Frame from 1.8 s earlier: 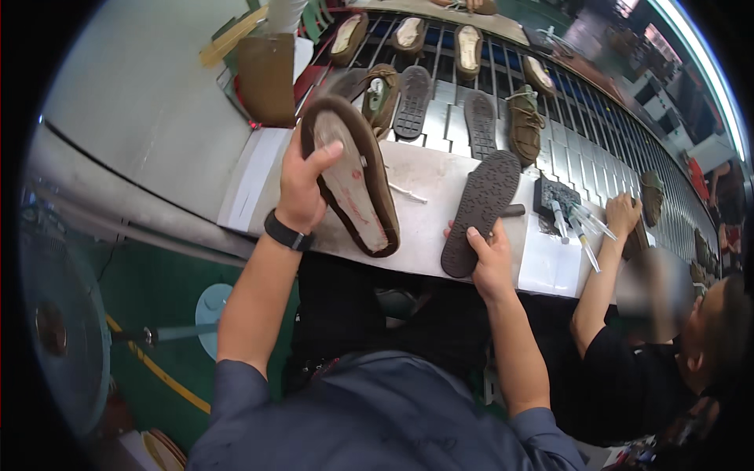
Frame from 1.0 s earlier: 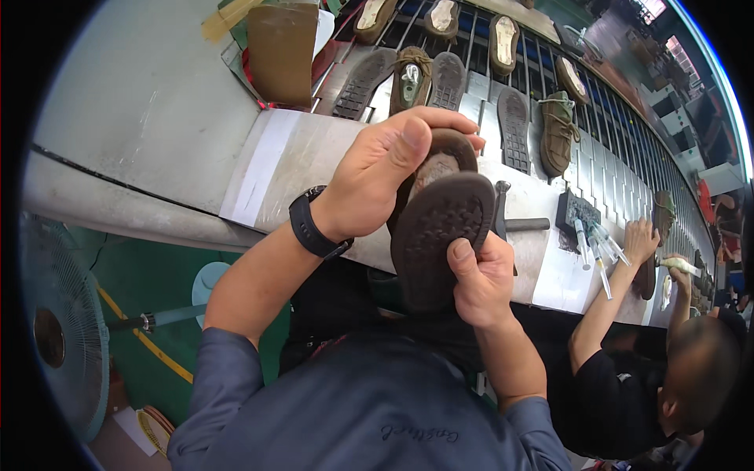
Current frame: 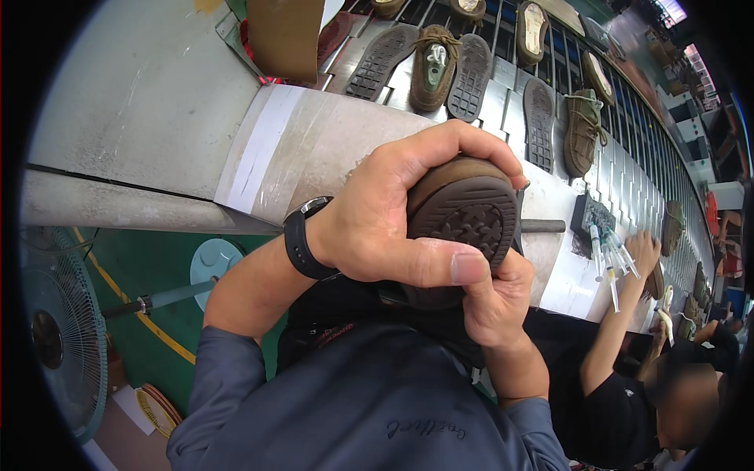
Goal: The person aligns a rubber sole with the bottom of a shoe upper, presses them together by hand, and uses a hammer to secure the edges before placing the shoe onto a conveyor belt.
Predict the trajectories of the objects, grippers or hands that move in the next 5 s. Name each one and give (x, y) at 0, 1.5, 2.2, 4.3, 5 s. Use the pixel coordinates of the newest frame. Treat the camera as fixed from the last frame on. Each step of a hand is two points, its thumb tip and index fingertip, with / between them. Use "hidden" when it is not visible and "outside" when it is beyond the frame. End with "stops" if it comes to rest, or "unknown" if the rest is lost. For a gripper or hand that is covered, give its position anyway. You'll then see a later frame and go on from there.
brown and green moccasin upper: (454, 177) (435, 202) (406, 198) (402, 183) (412, 183)
dark rubber sole: (462, 230) (490, 187) (420, 253) (385, 227) (398, 230)
left hand: (471, 286)/(504, 160) (506, 105)/(524, 84) (400, 225)/(426, 152) (365, 228)/(360, 206) (387, 220)/(369, 205)
right hand: (466, 259)/(444, 238) (522, 172)/(495, 149) (430, 262)/(433, 250) (407, 223)/(417, 209) (410, 218)/(421, 205)

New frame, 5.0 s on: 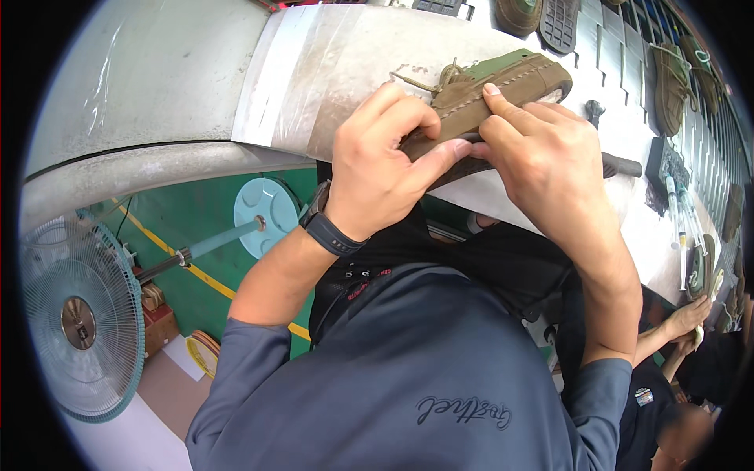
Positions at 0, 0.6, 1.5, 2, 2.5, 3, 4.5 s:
brown and green moccasin upper: (489, 100) (492, 109) (480, 46) (498, 60) (454, 67) (443, 71) (435, 113)
dark rubber sole: (471, 159) (540, 168) (531, 101) (546, 121) (511, 56) (491, 50) (470, 84)
left hand: (455, 145)/(433, 126) (558, 81)/(563, 37) (553, 173)/outside (562, 112)/outside outside outside outside
right hand: (486, 144)/(501, 129) (602, 164)/(630, 140) (484, 139)/(533, 94) (484, 155)/(535, 107) (497, 81)/outside (485, 65)/outside (455, 115)/(454, 47)

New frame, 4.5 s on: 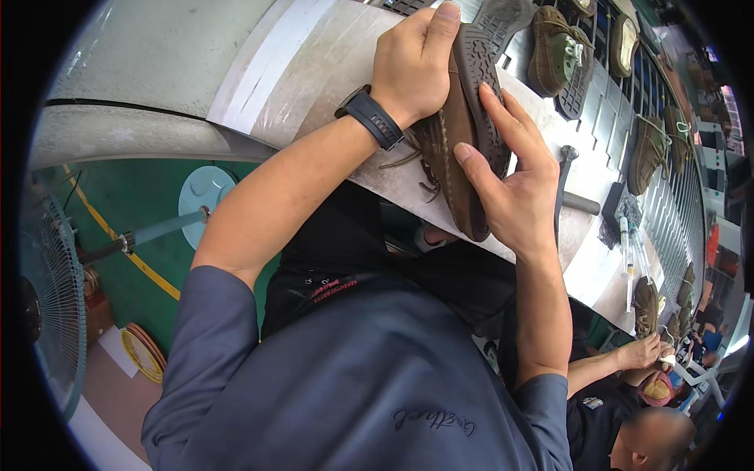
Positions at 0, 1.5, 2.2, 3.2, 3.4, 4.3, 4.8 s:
brown and green moccasin upper: (448, 141) (442, 140) (451, 157) (450, 153) (455, 154) (482, 16) (536, 71)
dark rubber sole: (487, 124) (479, 132) (481, 144) (481, 147) (486, 148) (509, 74) (527, 135)
left hand: (450, 4)/(458, 28) (465, 25)/(447, 19) (486, 68)/(446, 18) (486, 64)/(447, 19) unknown
right hand: (465, 147)/(483, 87) (442, 168)/(469, 100) (482, 137)/(492, 115) (469, 182)/(492, 112) (463, 188)/(493, 110) (465, 98)/(539, 78) (532, 127)/(573, 113)

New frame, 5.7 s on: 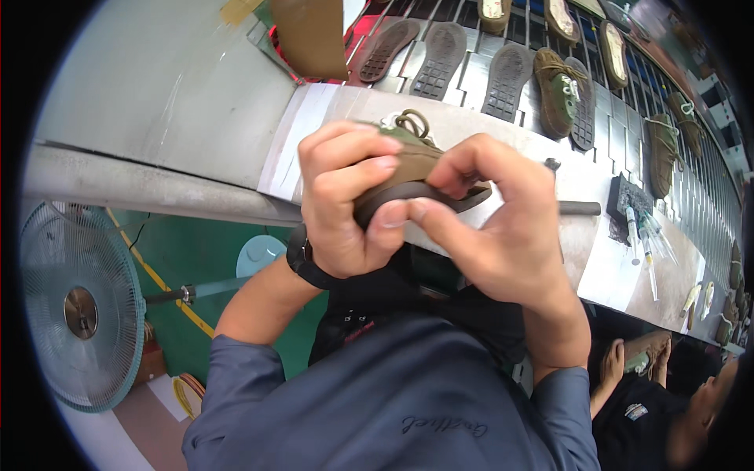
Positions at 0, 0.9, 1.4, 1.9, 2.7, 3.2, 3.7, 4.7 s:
brown and green moccasin upper: (412, 165) (440, 182) (442, 179) (457, 176) (474, 177) (478, 174) (477, 177) (496, 192)
dark rubber sole: (418, 198) (442, 211) (447, 200) (461, 198) (489, 189) (491, 188) (489, 191) (513, 203)
cobbler's hammer: (568, 207) (568, 207) (568, 207) (568, 207) (568, 207) (568, 207) (568, 207) (550, 208)
left hand: (408, 201)/(391, 149) (420, 219)/(419, 183) (426, 209)/(424, 183) (449, 203)/(449, 177) (475, 217)/(470, 140) (474, 212)/(469, 138) (478, 216)/(471, 139) (508, 217)/(498, 136)
right hand: (422, 207)/(448, 183) (454, 208)/(462, 192) (452, 203)/(464, 185) (472, 198)/(482, 185) (504, 109)/(512, 97) (496, 129)/(519, 97) (490, 134)/(525, 109) (569, 221)/(552, 190)

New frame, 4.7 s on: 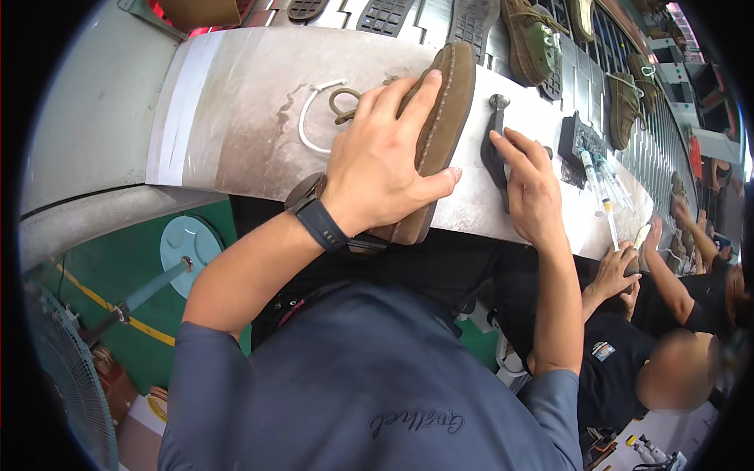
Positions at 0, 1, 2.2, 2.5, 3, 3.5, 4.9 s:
brown and green moccasin upper: (434, 135) (435, 131) (515, 184) (492, 268) (399, 170) (394, 170) (389, 157)
dark rubber sole: (457, 147) (453, 148) (539, 182) (514, 289) (424, 175) (422, 171) (420, 157)
cobbler's hammer: (501, 151) (564, 194) (677, 325) (657, 358) (534, 277) (531, 239) (467, 103)
left hand: (450, 164)/(435, 66) (446, 126)/(437, 74) (517, 216)/(581, 126) (490, 266)/(557, 225) (403, 218)/(437, 155) (405, 214)/(436, 161) (396, 184)/(359, 59)
right hand: (519, 163)/(499, 129) (525, 175)/(526, 146) (642, 321)/(632, 230) (604, 350)/(605, 278) (520, 259)/(509, 241) (487, 234)/(491, 212) (442, 86)/(444, 83)

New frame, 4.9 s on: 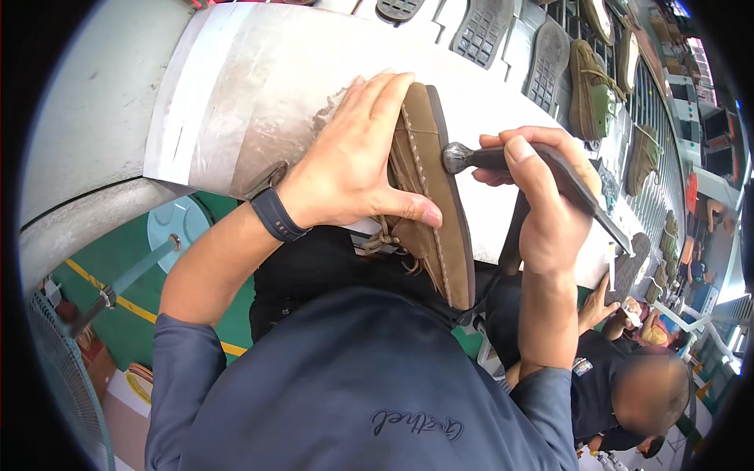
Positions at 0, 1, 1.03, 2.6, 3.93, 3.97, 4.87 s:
brown and green moccasin upper: (426, 188) (450, 191) (472, 202) outside outside stops
dark rubber sole: (455, 188) (486, 174) (518, 171) outside outside outside hidden
cobbler's hammer: (540, 171) (581, 216) (596, 236) (506, 158) stops
brown moccasin upper with pale underside: (628, 61) (628, 61) (628, 61) (628, 61) (628, 59) (630, 59) (328, 42)
dark rubber sole: (600, 102) (600, 102) (600, 102) (600, 102) (641, 71) (641, 69) (413, 43)
left hand: (429, 218)/(408, 70) (470, 214)/(481, 65) (484, 241)/(527, 72) (392, 10)/outside (348, 158)/(360, 80) (349, 157)/(361, 80) outside
right hand: (512, 138)/(508, 129) (601, 191)/(575, 165) (615, 218)/(589, 185) (585, 163)/(600, 139) (614, 72)/(635, 82) (617, 74)/(636, 83) (429, 100)/(422, 76)

